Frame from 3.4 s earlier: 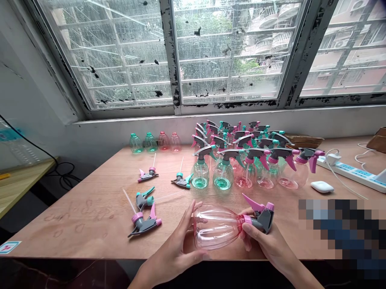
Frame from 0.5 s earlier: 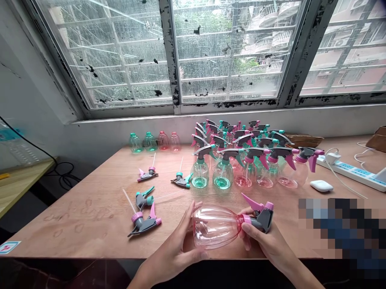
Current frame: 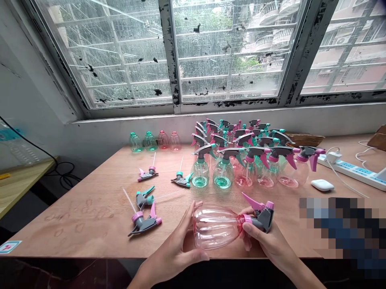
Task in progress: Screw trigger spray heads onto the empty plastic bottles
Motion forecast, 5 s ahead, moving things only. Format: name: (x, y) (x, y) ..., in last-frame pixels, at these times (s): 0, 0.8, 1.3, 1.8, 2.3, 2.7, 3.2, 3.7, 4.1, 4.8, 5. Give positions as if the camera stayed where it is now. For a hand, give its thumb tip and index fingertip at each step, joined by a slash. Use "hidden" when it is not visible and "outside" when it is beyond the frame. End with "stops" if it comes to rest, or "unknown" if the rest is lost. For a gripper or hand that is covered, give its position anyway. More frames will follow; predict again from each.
left hand: (206, 255)/(193, 200) (204, 249)/(195, 200) (204, 250)/(195, 202) (205, 252)/(195, 202) (206, 256)/(192, 200) (206, 252)/(195, 201) (203, 250)/(196, 202) (204, 250)/(195, 201) (206, 253)/(195, 201) (202, 245)/(194, 201) (205, 252)/(192, 200)

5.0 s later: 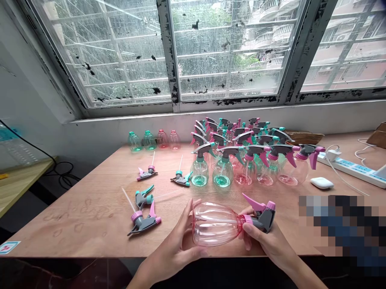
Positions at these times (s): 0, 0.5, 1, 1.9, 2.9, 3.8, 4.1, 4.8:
right hand: (244, 222)/(242, 220) (244, 222)/(241, 219) (243, 222)/(242, 220) (243, 223)/(242, 222) (243, 224)/(240, 219) (243, 224)/(243, 225) stops

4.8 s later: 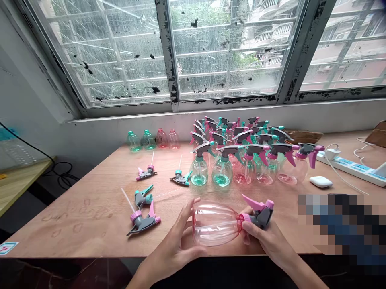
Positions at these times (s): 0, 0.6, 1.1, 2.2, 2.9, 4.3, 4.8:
clear pink plastic bottle: (216, 224) (214, 226) (222, 218) (198, 192) stops
pink and gray trigger spray head: (260, 214) (258, 216) (251, 184) (198, 167) stops
clear green plastic bottle: (148, 140) (148, 140) (148, 140) (148, 140) (150, 143) (151, 238) (198, 233)
teal and gray trigger spray head: (143, 197) (143, 197) (143, 197) (143, 197) (143, 197) (208, 142) (237, 152)
left hand: (205, 249)/(192, 199) (206, 249)/(198, 203) (212, 250)/(202, 206) (144, 144)/(141, 139) (150, 136)/(147, 132) (170, 238)/(158, 212) (210, 228)/(211, 211)
right hand: (242, 221)/(244, 226) (241, 221)/(241, 226) (243, 198)/(241, 201) (194, 180)/(202, 168) (195, 218)/(192, 202) (191, 171)/(210, 149) (242, 172)/(247, 159)

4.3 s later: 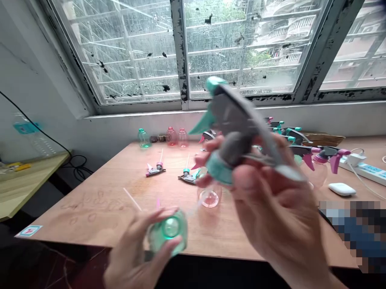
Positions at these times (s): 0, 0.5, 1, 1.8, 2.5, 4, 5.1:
clear green plastic bottle: (168, 233) (211, 232) (220, 237) (218, 224) (221, 229) stops
teal and gray trigger spray head: (241, 136) (263, 149) (252, 208) (263, 217) (269, 228) (268, 223) (267, 223)
left hand: (182, 234)/(172, 208) (223, 227)/(225, 211) (231, 277)/(226, 212) (213, 249)/(197, 194) (210, 245)/(206, 202) (210, 255)/(200, 197) (208, 255)/(200, 199)
right hand: (218, 166)/(240, 145) (271, 170)/(276, 158) (257, 223)/(260, 200) (249, 226)/(245, 216) (248, 236)/(245, 224) (251, 231)/(245, 222) (249, 230)/(244, 224)

